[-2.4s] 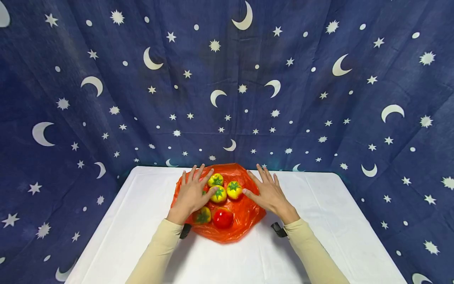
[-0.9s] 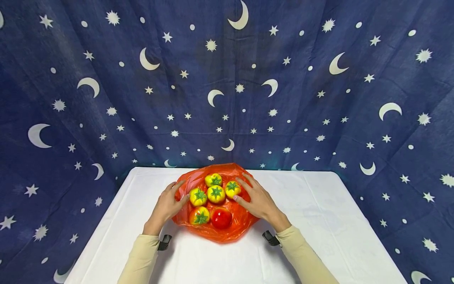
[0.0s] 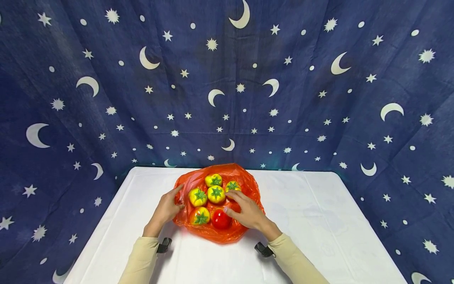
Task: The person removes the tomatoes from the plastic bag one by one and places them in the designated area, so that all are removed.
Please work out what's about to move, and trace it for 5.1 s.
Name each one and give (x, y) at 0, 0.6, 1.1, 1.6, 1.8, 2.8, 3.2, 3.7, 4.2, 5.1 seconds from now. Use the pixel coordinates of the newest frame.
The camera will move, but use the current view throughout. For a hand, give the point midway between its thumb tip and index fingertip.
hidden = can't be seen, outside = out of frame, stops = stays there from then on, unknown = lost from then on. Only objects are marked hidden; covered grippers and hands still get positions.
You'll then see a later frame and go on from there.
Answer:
red and yellow tomato: (221, 219) (221, 219) (221, 219) (222, 219) (223, 218) (235, 200) (244, 194) (252, 192) (263, 186) (272, 180)
right hand: (225, 203) (222, 212) (220, 213) (219, 216) (220, 215) (235, 199) (243, 193) (252, 190) (263, 184) (271, 180)

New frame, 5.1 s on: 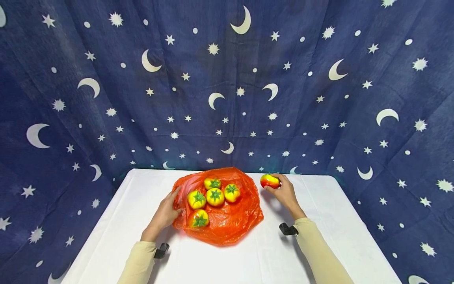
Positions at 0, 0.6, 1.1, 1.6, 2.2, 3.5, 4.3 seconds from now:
right hand: (270, 182) (272, 182) (273, 184) (272, 184) (274, 182) (271, 179) (254, 185)

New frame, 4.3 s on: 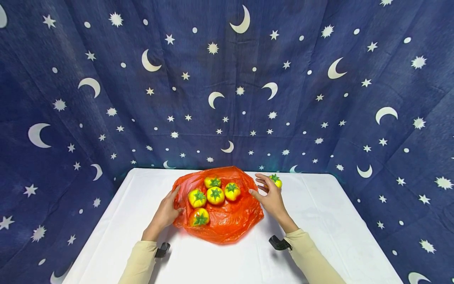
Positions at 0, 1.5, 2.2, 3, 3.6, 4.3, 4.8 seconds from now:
red and yellow tomato: (232, 191) (232, 191) (232, 191) (232, 191) (230, 191) (234, 190) (244, 189)
right hand: (254, 183) (232, 187) (231, 188) (231, 190) (230, 189) (233, 188) (244, 188)

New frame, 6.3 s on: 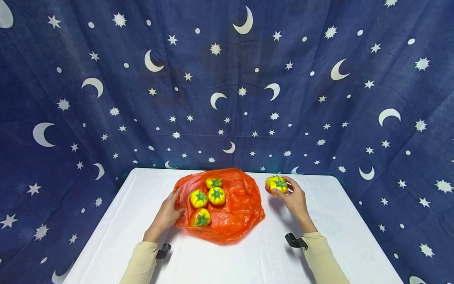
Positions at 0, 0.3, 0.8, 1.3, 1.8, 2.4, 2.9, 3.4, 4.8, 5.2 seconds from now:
red and yellow tomato: (277, 186) (283, 186) (289, 186) (293, 187) stops
right hand: (280, 184) (286, 184) (292, 183) (297, 185) (297, 186) (296, 185) (299, 184) (301, 186) (271, 188) (257, 192)

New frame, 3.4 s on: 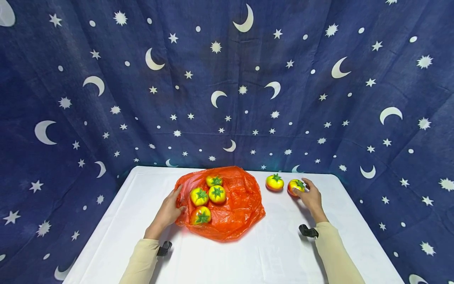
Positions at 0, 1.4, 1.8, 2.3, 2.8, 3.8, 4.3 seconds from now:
right hand: (301, 184) (271, 186) (257, 190) (245, 193) (234, 193) (219, 190) (218, 194)

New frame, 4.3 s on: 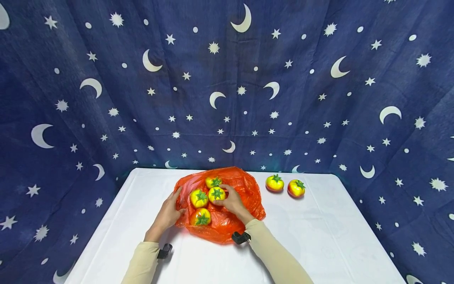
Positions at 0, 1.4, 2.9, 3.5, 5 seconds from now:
red and yellow tomato: (217, 196) (219, 194) (247, 194) (258, 192) (271, 195)
right hand: (217, 195) (219, 194) (250, 194) (260, 191) (276, 196)

